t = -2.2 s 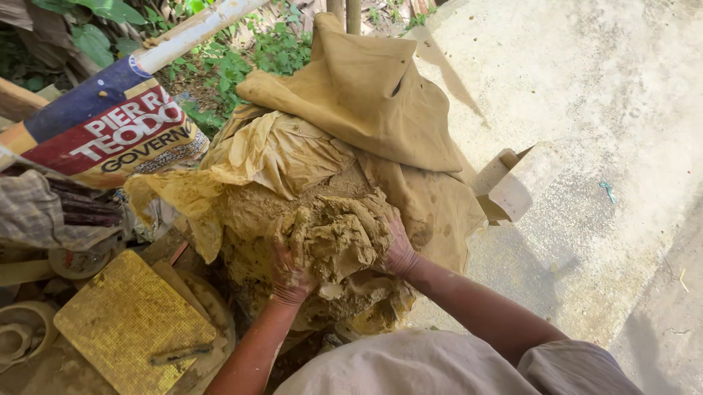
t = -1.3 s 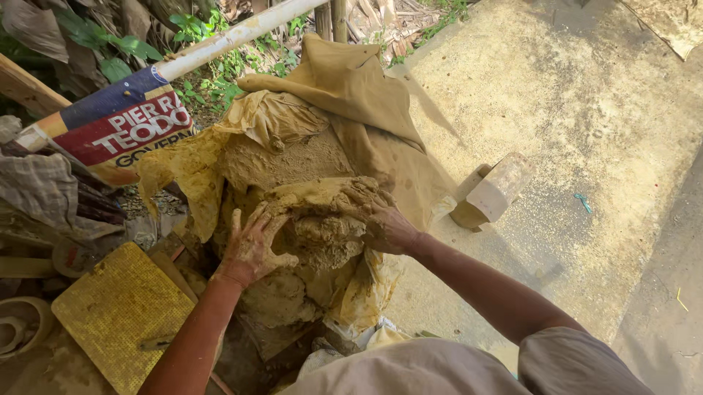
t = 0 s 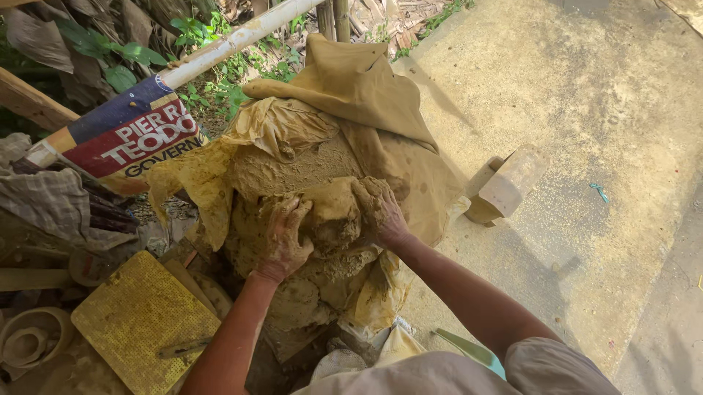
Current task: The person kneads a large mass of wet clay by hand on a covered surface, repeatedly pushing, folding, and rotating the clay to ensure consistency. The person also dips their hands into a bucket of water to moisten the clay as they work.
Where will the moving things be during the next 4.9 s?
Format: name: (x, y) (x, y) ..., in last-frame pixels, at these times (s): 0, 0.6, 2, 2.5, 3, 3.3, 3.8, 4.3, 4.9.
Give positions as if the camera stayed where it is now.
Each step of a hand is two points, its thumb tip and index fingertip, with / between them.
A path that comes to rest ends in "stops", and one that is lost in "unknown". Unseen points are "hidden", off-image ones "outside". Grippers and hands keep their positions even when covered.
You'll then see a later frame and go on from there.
lump of wet brown clay: (327, 213) (331, 217) (325, 173) (336, 235) (332, 244) (335, 182) (346, 244) (341, 234) (336, 240)
left hand: (309, 232)/(301, 202) (297, 166)/(293, 165) (309, 189)/(297, 167) (327, 258)/(330, 205) (322, 255)/(327, 232) (319, 176)/(309, 166) (342, 266)/(324, 192) (327, 237)/(330, 208) (323, 244)/(331, 220)
right hand: (354, 223)/(355, 180) (353, 255)/(363, 195) (348, 185)/(352, 168) (363, 268)/(368, 219) (342, 261)/(350, 214) (350, 195)/(360, 174) (362, 295)/(362, 246) (376, 244)/(361, 233) (349, 258)/(356, 216)

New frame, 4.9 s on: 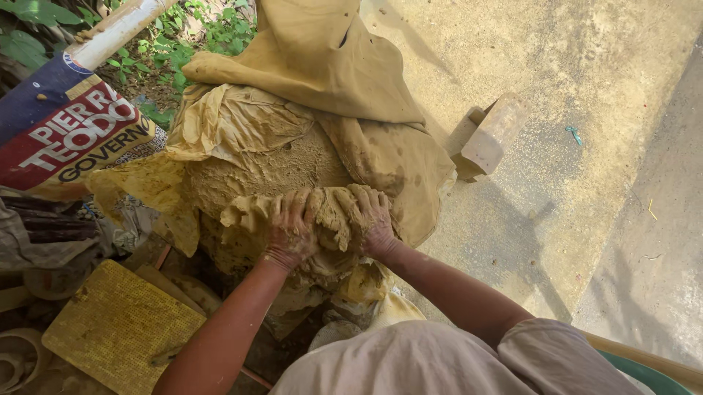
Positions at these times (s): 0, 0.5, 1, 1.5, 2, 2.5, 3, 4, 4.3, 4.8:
lump of wet brown clay: (321, 217) (319, 192) (338, 222) (319, 176) (310, 212) (312, 217) (300, 201) (300, 205) (304, 235) (303, 217)
left hand: (307, 222)/(312, 194) (311, 205)/(303, 160) (319, 226)/(347, 198) (295, 172)/(302, 141) (269, 186)/(253, 128) (331, 257)/(262, 232) (254, 201)/(229, 192) (338, 275)/(295, 252) (304, 277)/(242, 245) (291, 242)/(288, 218)
right hand: (337, 236)/(339, 190) (340, 214)/(344, 168) (349, 271)/(360, 196) (337, 189)/(349, 158) (344, 221)/(352, 179) (338, 201)/(346, 167) (329, 205)/(335, 176) (287, 254)/(256, 226) (246, 197)/(226, 179) (345, 268)/(323, 210)

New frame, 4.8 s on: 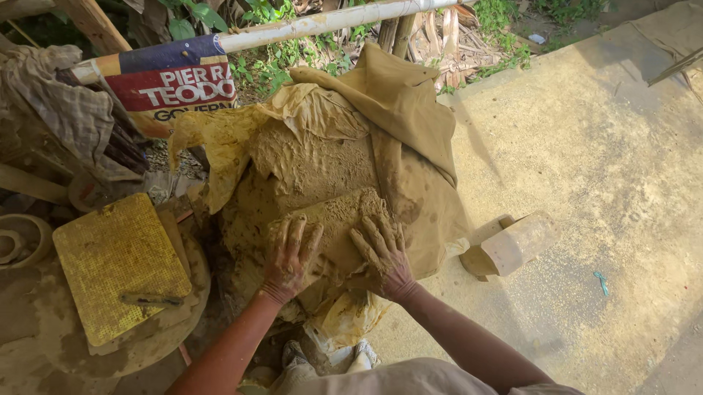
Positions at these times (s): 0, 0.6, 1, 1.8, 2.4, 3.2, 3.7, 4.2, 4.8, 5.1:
lump of wet brown clay: (332, 228) (316, 157) (318, 207) (335, 179) (339, 226) (345, 185) (348, 185) (320, 196) (307, 200) (315, 198)
left hand: (310, 246)/(321, 221) (307, 162)/(296, 148) (310, 241)/(291, 186) (309, 167)/(309, 157) (311, 235)/(326, 201) (323, 184)/(321, 170) (341, 203)/(332, 159) (348, 227)/(349, 213) (344, 223)/(335, 210) (347, 237)/(346, 212)
right hand: (344, 288)/(351, 228) (346, 154)/(345, 127) (341, 235)/(346, 195) (352, 181)/(359, 155) (364, 272)/(372, 231) (359, 188)/(366, 174) (357, 196)/(371, 189) (344, 190)/(345, 179) (338, 191)/(340, 180) (335, 194)/(342, 181)

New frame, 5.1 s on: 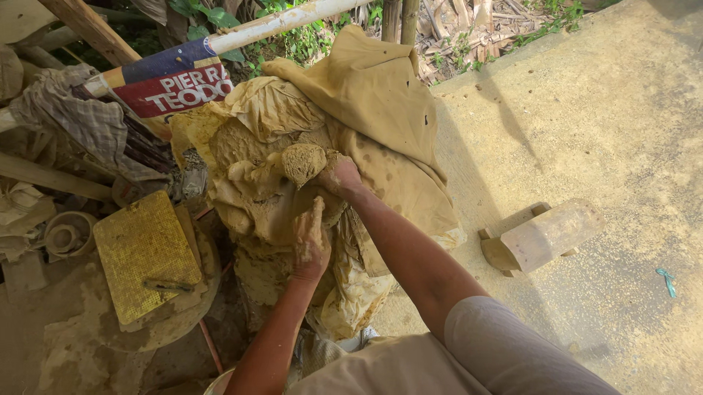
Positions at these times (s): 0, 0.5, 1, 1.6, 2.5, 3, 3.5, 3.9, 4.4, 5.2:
lump of wet brown clay: (283, 187) (282, 187) (284, 184) (286, 185) (291, 190) (292, 191) (286, 188) (288, 189) (285, 197) (296, 196)
left hand: (316, 225)/(312, 199) (327, 213)/(326, 197) (307, 220)/(301, 219) (281, 246)/(280, 231) (276, 261)/(273, 264) (282, 278)/(269, 259) (255, 253)/(256, 256) (189, 214)/(179, 204) (219, 161)/(193, 138) (277, 221)/(231, 195)
right hand: (305, 181)/(317, 167) (307, 178)/(318, 168) (312, 175)/(322, 166) (312, 173)/(322, 161) (319, 169)/(324, 155) (319, 170)/(327, 156) (312, 177)/(323, 158) (315, 171)/(324, 159) (316, 176)/(323, 161) (322, 177)/(332, 165)

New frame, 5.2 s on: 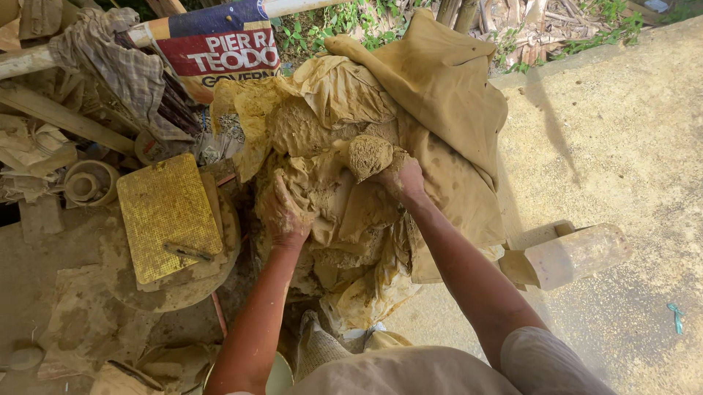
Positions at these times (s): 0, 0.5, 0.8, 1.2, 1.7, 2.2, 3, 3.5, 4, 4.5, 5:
lump of wet brown clay: (341, 187) (349, 173) (353, 221) (334, 244) (328, 206) (347, 218) (348, 148) (345, 201) (363, 155) (340, 204) (357, 196)
left hand: (316, 209)/(277, 175) (304, 184)/(283, 162) (307, 241)/(284, 227) (313, 285)/(277, 262) (307, 240)/(277, 178) (342, 249)/(331, 207) (336, 176)/(327, 137) (335, 218)/(337, 175) (343, 172)/(335, 133) (326, 227)/(334, 163) (340, 187)/(354, 168)
right hand: (371, 172)/(382, 161) (386, 167)/(394, 160) (395, 226)/(399, 211) (399, 216)/(392, 194) (349, 167)/(349, 144) (346, 252)/(373, 198) (367, 164)/(381, 132) (345, 234)/(375, 167) (376, 166)/(390, 150) (363, 247)/(369, 232) (354, 217)/(388, 168)

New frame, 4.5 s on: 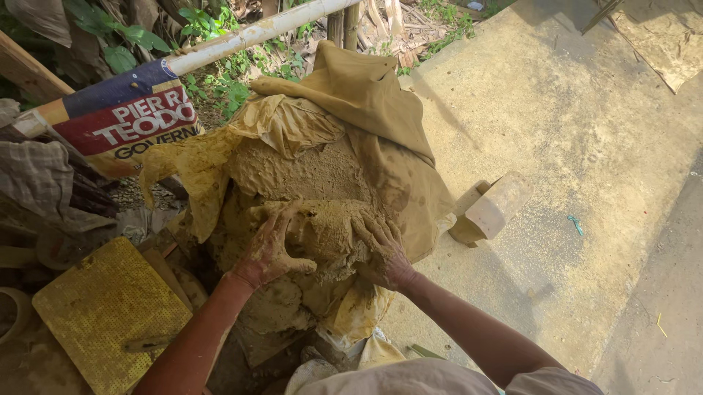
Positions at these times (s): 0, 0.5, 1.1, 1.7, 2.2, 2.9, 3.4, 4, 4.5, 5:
lump of wet brown clay: (321, 230) (327, 218) (332, 207) (311, 217) (306, 217) (311, 213) (330, 235) (321, 188) (318, 235) (316, 223)
left hand: (316, 256)/(302, 195) (307, 217)/(314, 194) (302, 210)/(303, 187) (312, 253)/(310, 247) (304, 304)/(321, 295) (300, 169)/(301, 133) (334, 270)/(331, 216) (307, 172)/(311, 157) (265, 173)/(231, 145) (320, 255)/(273, 227)
right hand: (354, 262)/(357, 246) (333, 239)/(348, 184) (353, 207)/(351, 178) (331, 205)/(338, 175) (327, 208)/(336, 177) (341, 206)/(343, 178) (348, 276)/(352, 207) (342, 186)/(352, 171) (345, 222)/(352, 198) (340, 203)/(348, 187)

